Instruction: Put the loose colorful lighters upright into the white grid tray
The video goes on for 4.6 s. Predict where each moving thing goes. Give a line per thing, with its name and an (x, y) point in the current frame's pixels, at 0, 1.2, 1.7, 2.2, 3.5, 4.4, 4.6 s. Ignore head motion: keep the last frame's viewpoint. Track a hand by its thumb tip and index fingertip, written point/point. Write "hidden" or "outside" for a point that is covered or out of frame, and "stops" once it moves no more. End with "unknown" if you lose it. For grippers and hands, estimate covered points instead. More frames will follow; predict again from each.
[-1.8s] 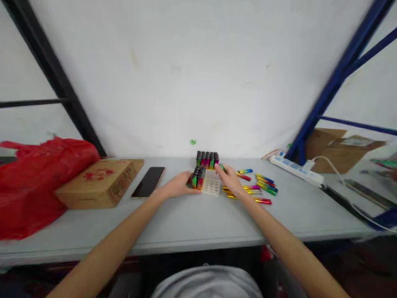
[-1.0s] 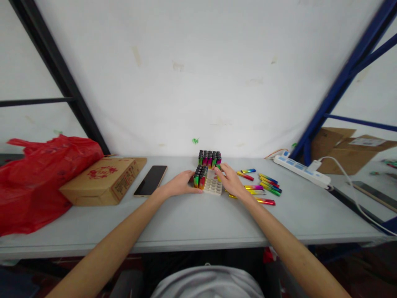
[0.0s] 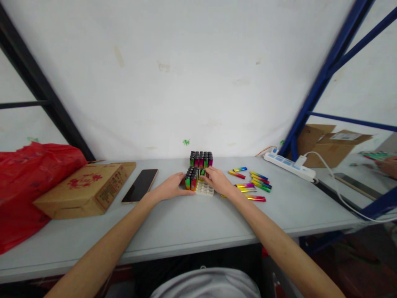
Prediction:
blue and gold lighter: (259, 175) (254, 177) (247, 154) (213, 166) (202, 175) stops
right hand: (200, 177)/(204, 178) (255, 178)/(254, 178) (252, 148)/(251, 152) (206, 163)/(211, 174) (200, 176)/(204, 179) (246, 171)/(245, 170) (246, 169)/(243, 164)

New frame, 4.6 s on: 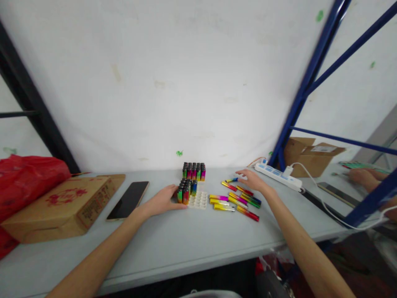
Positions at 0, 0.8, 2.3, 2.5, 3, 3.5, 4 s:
blue and gold lighter: (231, 180) (221, 165) (196, 192) stops
right hand: (240, 180)/(236, 176) (224, 157)/(221, 161) (195, 188)/(202, 196) (194, 190)/(200, 195) (200, 192)/(206, 191) (226, 182)/(225, 180) (237, 197)/(236, 196)

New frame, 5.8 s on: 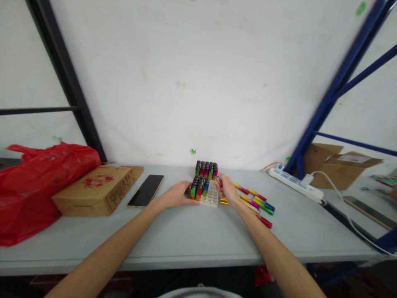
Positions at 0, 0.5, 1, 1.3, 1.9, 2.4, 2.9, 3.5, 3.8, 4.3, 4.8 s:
silver and gold lighter: (219, 183) (216, 191) (207, 192) (205, 191) (205, 191) (205, 191) (205, 191) (205, 191) (205, 191) (205, 191) hidden
red and gold lighter: (257, 195) (257, 195) (257, 195) (257, 195) (257, 195) (259, 194) (261, 166) (220, 180) (220, 184) (212, 187) (206, 192)
right hand: (216, 172)/(219, 186) (212, 185)/(217, 188) (205, 192)/(210, 193) (204, 194)/(210, 193) (261, 192)/(262, 194) (260, 195)/(261, 197) (267, 158)/(263, 160) (212, 178)/(219, 190) (213, 181)/(218, 191) (209, 186)/(214, 193) (205, 192)/(211, 198)

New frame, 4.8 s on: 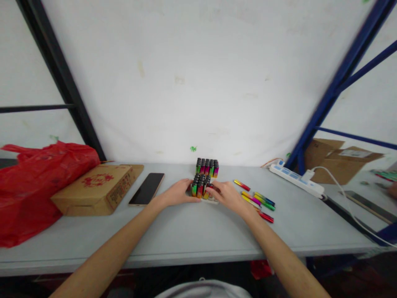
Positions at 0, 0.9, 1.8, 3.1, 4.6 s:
silver and gold lighter: (231, 199) (231, 199) (230, 178) (216, 177) (210, 183)
right hand: (206, 189)/(212, 195) (234, 171)/(235, 179) (236, 177)/(233, 179) (215, 169)/(215, 185) (209, 188)/(210, 186)

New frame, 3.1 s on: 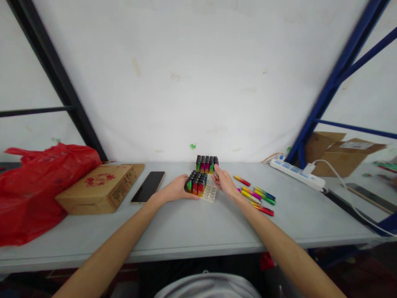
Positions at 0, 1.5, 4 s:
silver and gold lighter: (216, 174) (210, 179) (210, 180)
right hand: (215, 166)/(215, 181) (210, 185)/(211, 182) unknown

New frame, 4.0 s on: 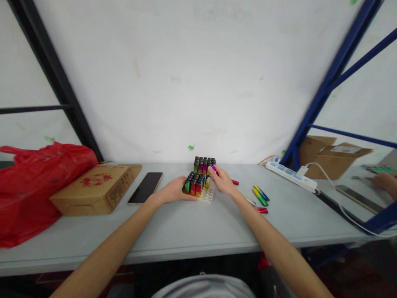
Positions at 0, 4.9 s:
green and gold lighter: (260, 196) (251, 193)

